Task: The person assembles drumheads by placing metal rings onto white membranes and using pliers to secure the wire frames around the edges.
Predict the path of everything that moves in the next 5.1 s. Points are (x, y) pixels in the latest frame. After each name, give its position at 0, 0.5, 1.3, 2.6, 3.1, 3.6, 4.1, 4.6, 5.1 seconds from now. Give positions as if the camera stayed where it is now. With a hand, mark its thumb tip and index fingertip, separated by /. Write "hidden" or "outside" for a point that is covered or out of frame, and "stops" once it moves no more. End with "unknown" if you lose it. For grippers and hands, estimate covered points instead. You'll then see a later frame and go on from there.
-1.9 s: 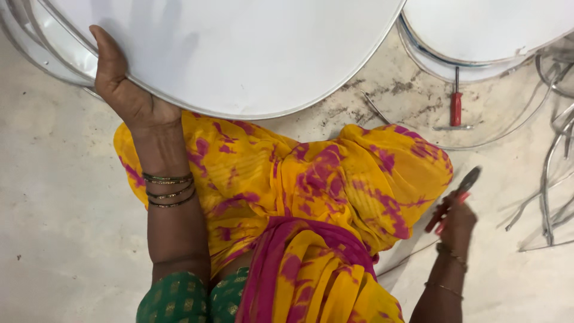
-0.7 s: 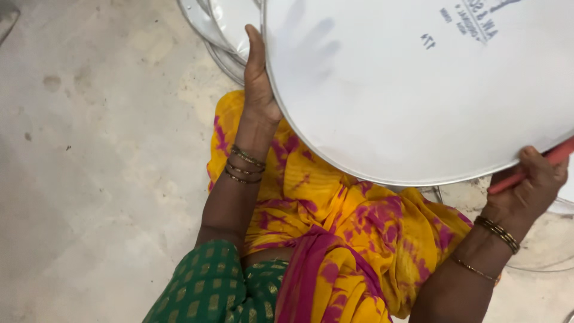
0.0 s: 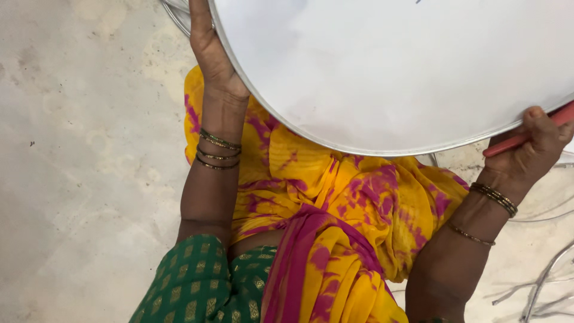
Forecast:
large white drumhead with metal rim: (399, 54) (408, 35) (430, 21) (349, 18) (390, 39) outside outside outside outside
red-handled pliers: (552, 121) (551, 131) (566, 118) (535, 100) (532, 118) (478, 105) (409, 124) (398, 121) (398, 119)
left hand: outside (203, 3)/outside outside outside (221, 16)/(253, 28) outside/(307, 1) outside outside outside
right hand: (523, 118)/(562, 91) (523, 127)/(559, 92) (517, 127)/(552, 92) (530, 105)/(513, 92) (519, 109)/(517, 101) (464, 111)/(452, 107) (404, 151)/(390, 146) (395, 148)/(377, 144) (390, 145)/(376, 138)

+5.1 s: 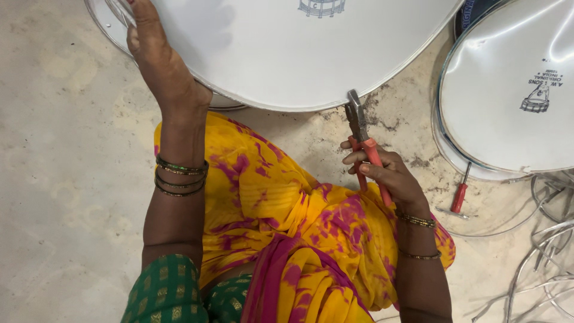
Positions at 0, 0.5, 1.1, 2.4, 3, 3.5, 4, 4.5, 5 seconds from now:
large white drumhead with metal rim: (296, 36) (294, 37) (281, 30) (308, 30) (322, 22) (328, 18) (448, 80) outside (485, 178)
red-handled pliers: (366, 144) (367, 143) (358, 132) (362, 127) (392, 120) (413, 129) (457, 170) (418, 126) (404, 123)
left hand: (139, 13)/outside (138, 11)/outside (142, 9)/(180, 33) outside unknown
right hand: (361, 167)/(348, 161) (362, 165)/(350, 158) (348, 145)/(343, 144) (357, 133)/(351, 148) (378, 126)/(376, 136) (390, 152)/(389, 134) (409, 166)/(404, 158) (393, 134)/(391, 139) (364, 131)/(364, 145)

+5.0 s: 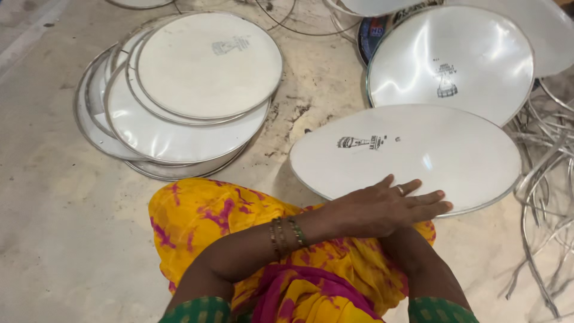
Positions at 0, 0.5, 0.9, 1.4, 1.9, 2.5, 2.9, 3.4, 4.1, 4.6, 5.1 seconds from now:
large white drumhead with metal rim: (405, 158) (234, 45) (325, 83) (315, 76) (304, 69) (291, 58) (285, 73) (369, 94) (297, 52) (419, 165) (272, 54)
red-handled pliers: (343, 140) (332, 142) (353, 147) (376, 150) (309, 155) (315, 155) (358, 128) (409, 153) (339, 134) (339, 137) (338, 140)
left hand: (398, 208)/(449, 196) outside (226, 126)/(234, 119) (226, 105)/(229, 102) (282, 95)/(289, 58) (238, 14)/outside (218, 119)/(215, 121) (252, 112)/(260, 121) outside (424, 242)/(459, 235) (160, 3)/(149, 1)
right hand: (321, 159)/(326, 171) (326, 153)/(331, 163) (327, 171)/(329, 159) (349, 160)/(345, 161) (306, 165)/(311, 176) (312, 167)/(316, 181) (346, 152)/(338, 150) (363, 166)/(360, 157) (332, 150)/(331, 155) (332, 160)/(334, 169) (330, 156)/(334, 163)

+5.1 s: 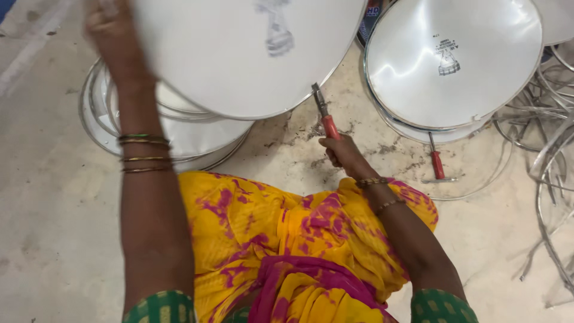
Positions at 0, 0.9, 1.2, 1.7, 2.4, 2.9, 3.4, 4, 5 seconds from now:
large white drumhead with metal rim: (247, 40) (272, 56) (188, 36) (431, 38) (206, 27) (356, 78) (212, 33) (400, 148) (340, 102)
red-handled pliers: (327, 123) (345, 122) (327, 120) (329, 124) (332, 130) (354, 140) (341, 111) hidden (298, 181)
left hand: (120, 0)/(112, 0) (160, 78)/(166, 78) (59, 27)/(68, 17) (334, 120)/(357, 108) (104, 62)/(114, 53) (270, 128)/(276, 135) outside (366, 180)/(396, 172) (263, 147)/(269, 155)
right hand: (321, 140)/(326, 147) (330, 148)/(328, 135) (320, 142)/(322, 145) (313, 151)/(319, 162) (326, 150)/(334, 154) (330, 165)/(338, 149) (328, 136)/(330, 143) (317, 151)/(322, 162) (303, 194)/(299, 163)

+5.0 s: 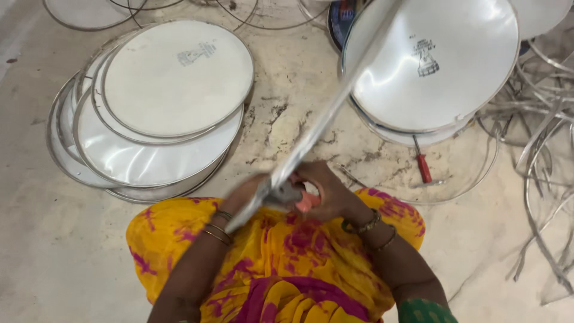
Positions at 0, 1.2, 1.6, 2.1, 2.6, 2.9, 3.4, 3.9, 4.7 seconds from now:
large white drumhead with metal rim: (327, 112) (373, 153) (224, 41) (298, 81) (332, 82) (167, 71) (379, 147) (278, 46) (379, 95)
red-handled pliers: (291, 196) hidden (300, 157) (321, 145) (379, 159) (330, 132) (315, 142) (303, 150) (346, 168)
left hand: (254, 161)/(261, 168) (348, 202)/(367, 183) (138, 59)/(126, 54) (212, 139)/(216, 144) (203, 125)/(212, 125) (13, 90)/(5, 67) (377, 194)/(397, 178) (218, 44)/(210, 26) (287, 157)/(292, 165)
right hand: (297, 208)/(291, 178) (298, 168)/(304, 177) (299, 173)/(308, 181) (304, 179)/(309, 167) (336, 175)/(333, 165) (318, 155)/(318, 149) (303, 160)/(308, 167) (301, 164)/(309, 171) (324, 187)/(327, 165)

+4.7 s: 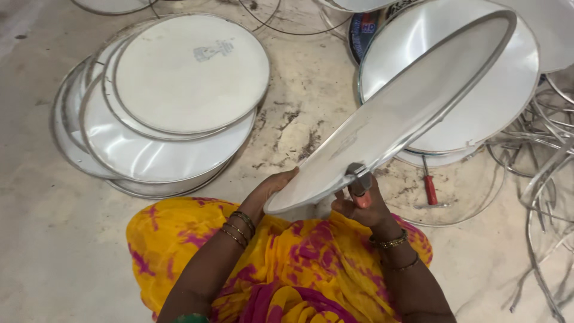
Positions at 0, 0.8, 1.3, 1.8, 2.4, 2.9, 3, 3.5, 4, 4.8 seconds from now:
large white drumhead with metal rim: (395, 112) (244, 53) (370, 170) (346, 128) (329, 99) (179, 70) (198, 68) (398, 148) (191, 73) (313, 85)
red-handled pliers: (360, 187) (307, 149) (309, 149) (311, 148) (352, 167) (303, 156) (301, 160) (311, 152) (322, 142) (396, 135)
left hand: (295, 164)/(298, 172) (141, 36)/(138, 3) (398, 207)/(429, 192) unknown
right hand: (335, 203)/(340, 182) (304, 169)/(305, 176) (294, 183)/(299, 191) (307, 172)/(310, 175) (328, 189)/(333, 170) (302, 178)/(304, 182) (301, 181)/(305, 188) (302, 181)/(306, 190) (319, 172)/(320, 169) (374, 171)/(376, 152)

